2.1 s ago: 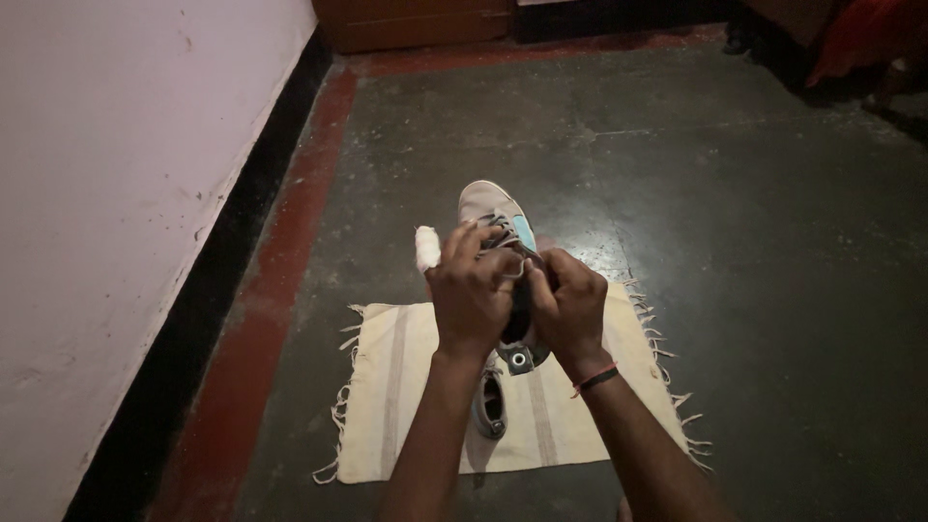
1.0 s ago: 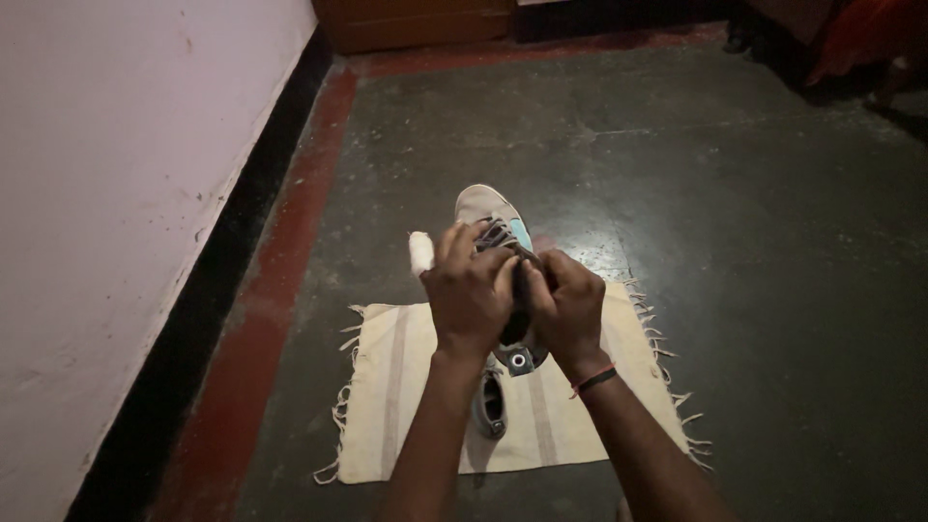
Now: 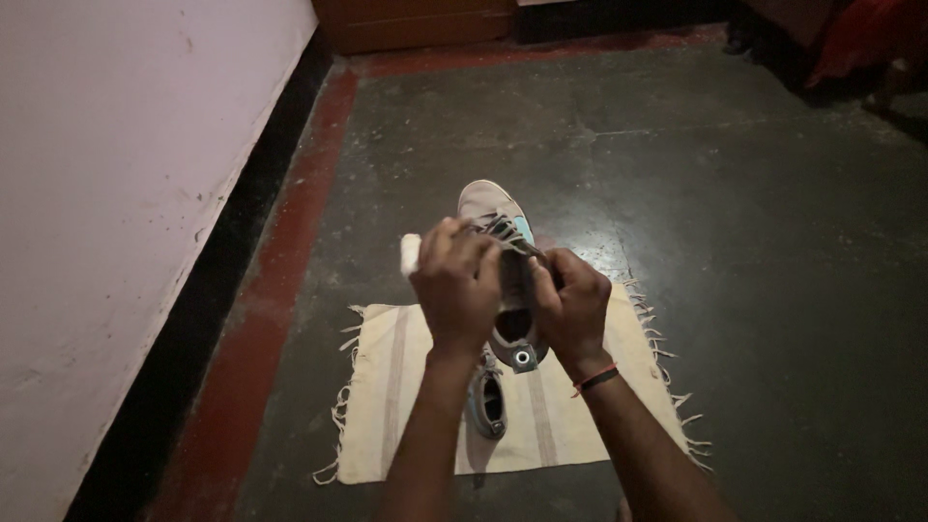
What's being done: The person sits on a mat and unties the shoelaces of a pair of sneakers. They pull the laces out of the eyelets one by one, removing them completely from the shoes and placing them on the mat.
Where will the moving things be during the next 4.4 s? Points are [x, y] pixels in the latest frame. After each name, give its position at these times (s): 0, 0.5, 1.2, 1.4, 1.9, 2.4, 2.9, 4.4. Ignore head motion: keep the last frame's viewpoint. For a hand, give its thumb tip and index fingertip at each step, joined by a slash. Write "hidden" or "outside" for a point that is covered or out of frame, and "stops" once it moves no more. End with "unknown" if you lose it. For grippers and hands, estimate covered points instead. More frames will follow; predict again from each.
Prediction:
left hand: [490, 245]/[490, 245] [462, 243]/[484, 248] [493, 253]/[489, 272] [491, 245]/[494, 245] [508, 273]/[464, 237] [490, 263]/[495, 252] [467, 239]/[473, 245] [452, 239]/[431, 247]

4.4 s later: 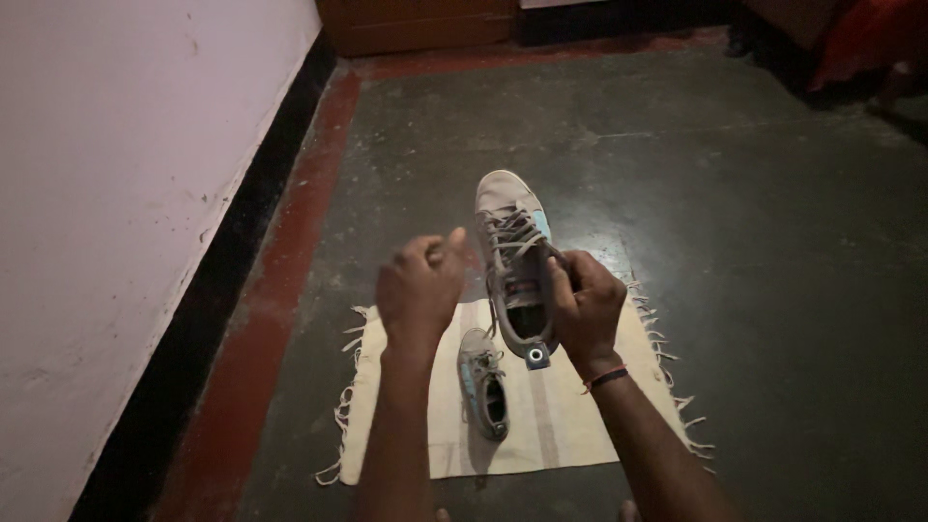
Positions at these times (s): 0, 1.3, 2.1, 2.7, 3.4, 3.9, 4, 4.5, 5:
grey shoelace: [510, 236] [505, 250] [518, 255] [509, 249] [513, 258] [508, 254] [523, 257] [505, 252] [488, 241]
left hand: [458, 239]/[436, 246] [491, 276]/[505, 255] [488, 266]/[508, 255] [491, 273]/[510, 256] [488, 268]/[504, 250] [491, 269]/[503, 255] [491, 268]/[504, 253] [479, 270]/[491, 248] [472, 266]/[476, 238]
right hand: [555, 259]/[556, 265] [515, 268]/[513, 254] [554, 252]/[553, 250] [508, 284]/[516, 272] [575, 238]/[582, 226] [520, 263]/[528, 259] [562, 237]/[567, 238] [598, 232]/[628, 207] [523, 284]/[533, 274]

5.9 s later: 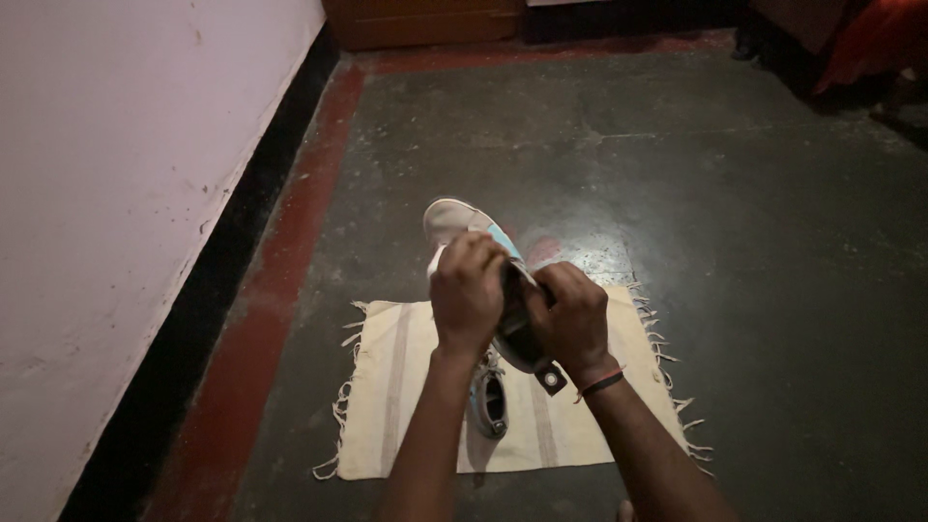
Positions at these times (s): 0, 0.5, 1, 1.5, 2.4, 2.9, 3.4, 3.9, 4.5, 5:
grey sneaker with turquoise panel: [505, 286] [508, 277] [512, 275] [512, 279] [481, 277] [493, 285] [493, 298] [497, 291] [510, 273] [513, 276]
grey shoelace: [480, 248] [475, 255] [497, 249] [500, 246] [470, 239] [478, 257] [466, 203] [481, 249] [490, 245] [500, 240]
left hand: [498, 256]/[500, 253] [339, 242]/[377, 245] [433, 258]/[408, 262] [514, 270]/[504, 271] [411, 215]/[423, 192] [488, 280]/[470, 282] [496, 256]/[475, 201] [497, 275]/[489, 269] [413, 242]/[401, 231] [512, 272]/[506, 262]
right hand: [529, 281]/[538, 282] [549, 271]/[556, 277] [552, 265]/[558, 274] [545, 276]/[552, 275] [519, 277]/[528, 281] [525, 278]/[534, 280] [519, 287]/[526, 291] [524, 279]/[534, 289] [546, 262]/[554, 277] [536, 269]/[548, 285]

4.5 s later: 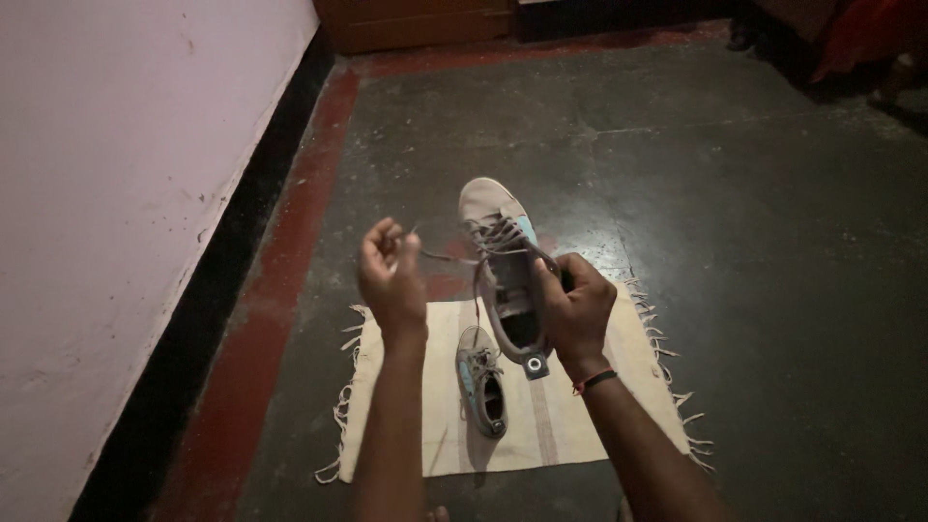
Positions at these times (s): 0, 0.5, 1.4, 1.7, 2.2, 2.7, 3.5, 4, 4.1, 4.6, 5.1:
grey sneaker with turquoise panel: [506, 273] [509, 276] [507, 275] [495, 283] [484, 255] [500, 287] stops
grey shoelace: [486, 245] [496, 239] [495, 240] [484, 241] [470, 269] [494, 249] [487, 243] [489, 241] [480, 246] [486, 249] [486, 240]
left hand: [409, 243]/[397, 232] [508, 272]/[502, 262] [491, 263]/[480, 251] [466, 240]/[471, 248] [591, 282]/[604, 236] [488, 267]/[481, 258] [471, 245]/[469, 256] [487, 250]/[482, 249] [451, 235]/[459, 232] [496, 256]/[488, 245] [474, 242]/[471, 242]
right hand: [542, 261]/[550, 277] [532, 268]/[544, 284] [536, 268]/[546, 282] [525, 273]/[536, 290] [528, 281]/[528, 277] [527, 276]/[537, 291] stops

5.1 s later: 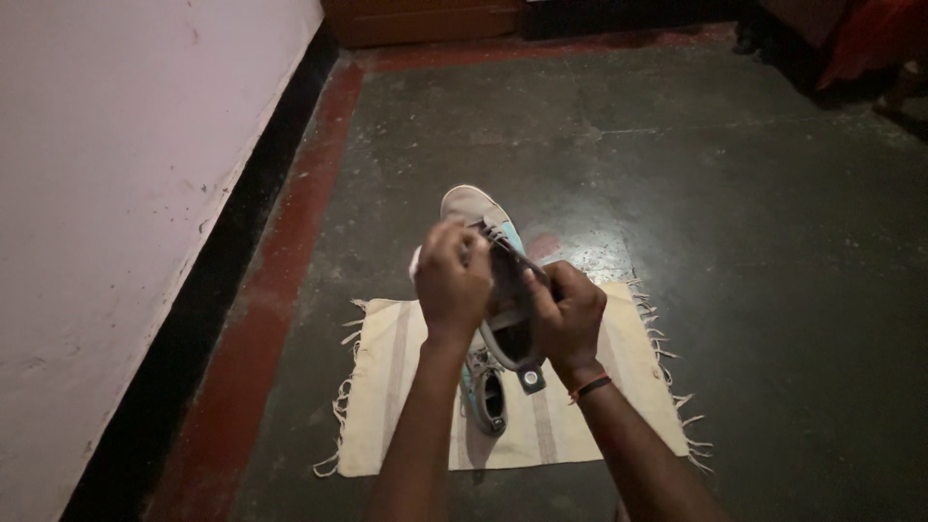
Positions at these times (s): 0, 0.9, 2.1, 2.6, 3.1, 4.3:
grey shoelace: [490, 236] [491, 236] [484, 249] [487, 247] [492, 236] [508, 251]
left hand: [477, 238]/[474, 238] [490, 250]/[485, 247] [411, 235]/[413, 232] [487, 281]/[470, 297] [521, 302]/[546, 293] [508, 284]/[464, 255]
right hand: [530, 271]/[542, 286] [531, 271]/[539, 285] [538, 267]/[544, 285] [538, 268]/[545, 285] [534, 270]/[546, 286] [534, 263]/[536, 247]

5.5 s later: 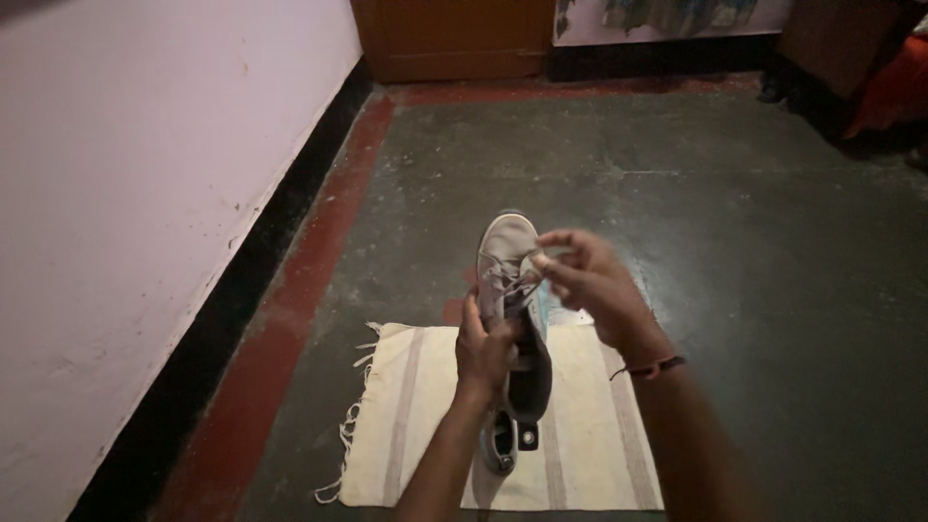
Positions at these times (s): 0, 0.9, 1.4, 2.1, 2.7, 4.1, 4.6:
grey sneaker with turquoise panel: [515, 316] [525, 326] [530, 331] [535, 334] [537, 334] [548, 336] [537, 325]
left hand: [514, 322]/[479, 286] [527, 326]/[489, 294] [533, 322]/[501, 306] [533, 319]/[500, 291] [537, 322]/[514, 314] [546, 341]/[520, 300] [518, 317]/[509, 298]
right hand: [543, 262]/[542, 248] [529, 325]/[519, 313] [539, 251]/[534, 255] [524, 306]/[533, 306] [533, 280]/[537, 289] [538, 276]/[545, 272] [540, 275]/[538, 267]

